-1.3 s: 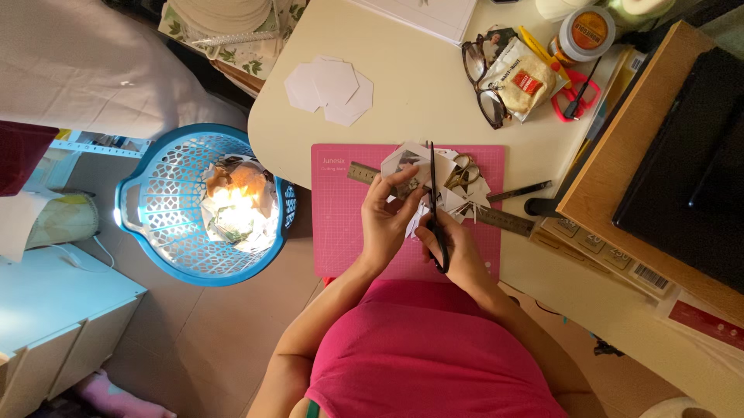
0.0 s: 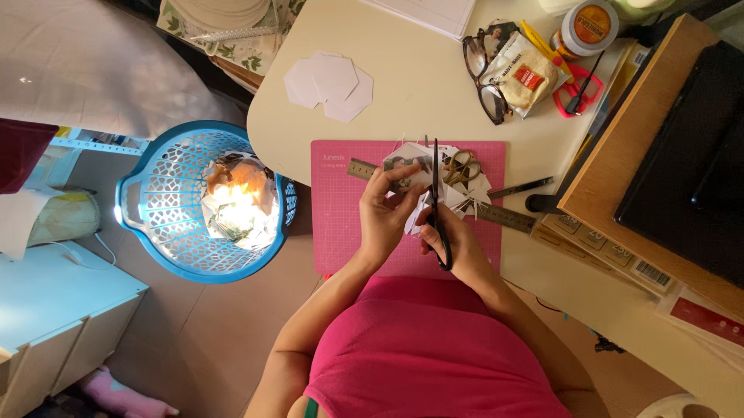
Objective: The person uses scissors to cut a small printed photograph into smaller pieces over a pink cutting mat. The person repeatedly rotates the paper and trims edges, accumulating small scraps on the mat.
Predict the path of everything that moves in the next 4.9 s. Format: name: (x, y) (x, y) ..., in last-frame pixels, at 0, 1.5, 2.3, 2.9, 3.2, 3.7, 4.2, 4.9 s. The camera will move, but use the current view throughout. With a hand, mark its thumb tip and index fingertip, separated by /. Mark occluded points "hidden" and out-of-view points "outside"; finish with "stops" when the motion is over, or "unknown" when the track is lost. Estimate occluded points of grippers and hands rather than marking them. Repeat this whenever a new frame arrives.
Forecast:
small grayish printed photograph: (408, 173) (407, 173) (407, 174) (406, 174) (407, 174) (395, 153) (405, 171) (408, 172)
left hand: (420, 187)/(417, 165) (421, 188)/(417, 167) (421, 188)/(417, 167) (420, 190)/(416, 167) (420, 189)/(418, 168) (397, 173)/(402, 162) (417, 189)/(419, 165) (420, 190)/(422, 169)

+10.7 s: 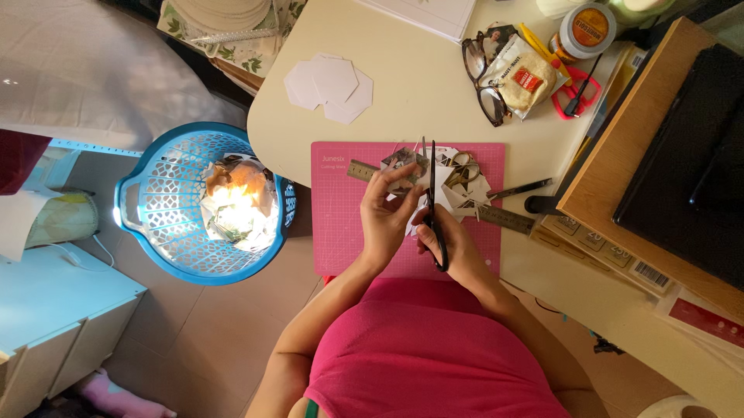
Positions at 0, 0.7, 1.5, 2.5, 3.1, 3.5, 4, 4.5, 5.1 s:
black scissors: (432, 209) (432, 209) (432, 210) (439, 209) (492, 188) (486, 177) (484, 185) (484, 178) (488, 178)
small grayish printed photograph: (405, 168) (404, 168) (404, 170) (307, 86) stops
left hand: (419, 188)/(414, 167) (419, 188)/(414, 167) (419, 189)/(414, 168) (323, 111)/(334, 87) (460, 173)/(454, 145) (433, 197)/(433, 179) (431, 200)/(426, 176) (446, 173)/(454, 148) (448, 179)/(452, 158)
right hand: (418, 226)/(414, 225) (418, 224)/(416, 225) (416, 224)/(416, 227) (428, 225)/(419, 220) (476, 193)/(468, 190) (469, 195)/(489, 169) (460, 195)/(475, 181) (462, 194)/(476, 177) (464, 190)/(479, 176)

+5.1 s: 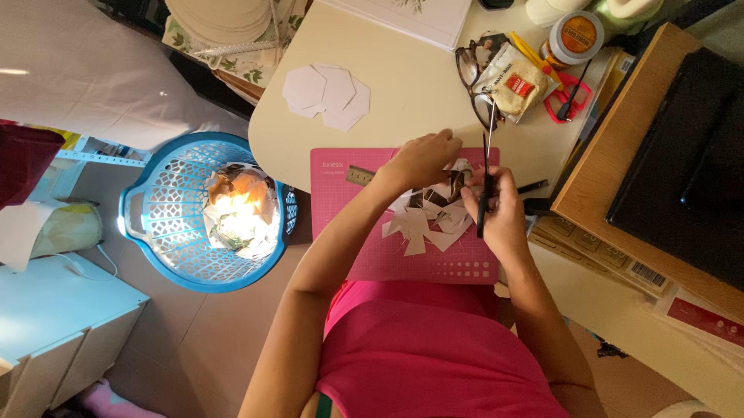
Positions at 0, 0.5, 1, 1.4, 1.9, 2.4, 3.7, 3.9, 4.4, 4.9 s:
black scissors: (486, 179) (487, 178) (491, 191) (463, 205) (441, 210) stops
small dark portrait photograph: hidden (433, 170) (415, 175) (401, 155) (406, 165) (410, 171) stops
left hand: (447, 180)/(451, 159) (438, 163)/(434, 160) (420, 184)/(443, 161) (400, 173)/(389, 151) (418, 184)/(415, 165) (421, 189)/(417, 167) stops
right hand: (463, 190)/(477, 176) (464, 192)/(478, 176) (465, 195)/(479, 180) (450, 225)/(442, 210) (427, 232)/(423, 220) (424, 229)/(421, 218) (422, 228)/(422, 220) stops

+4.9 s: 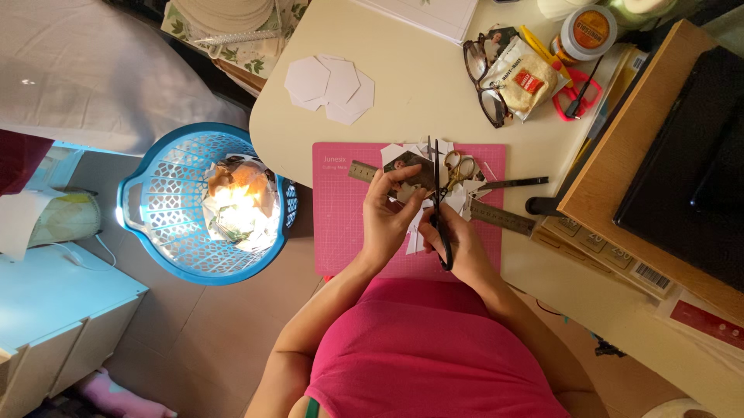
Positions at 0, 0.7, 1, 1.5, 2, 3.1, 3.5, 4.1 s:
left hand: (421, 191)/(417, 169) (420, 192)/(416, 171) (418, 196)/(415, 174) (405, 196)/(420, 173) (415, 183)/(415, 164) (423, 191)/(423, 159) stops

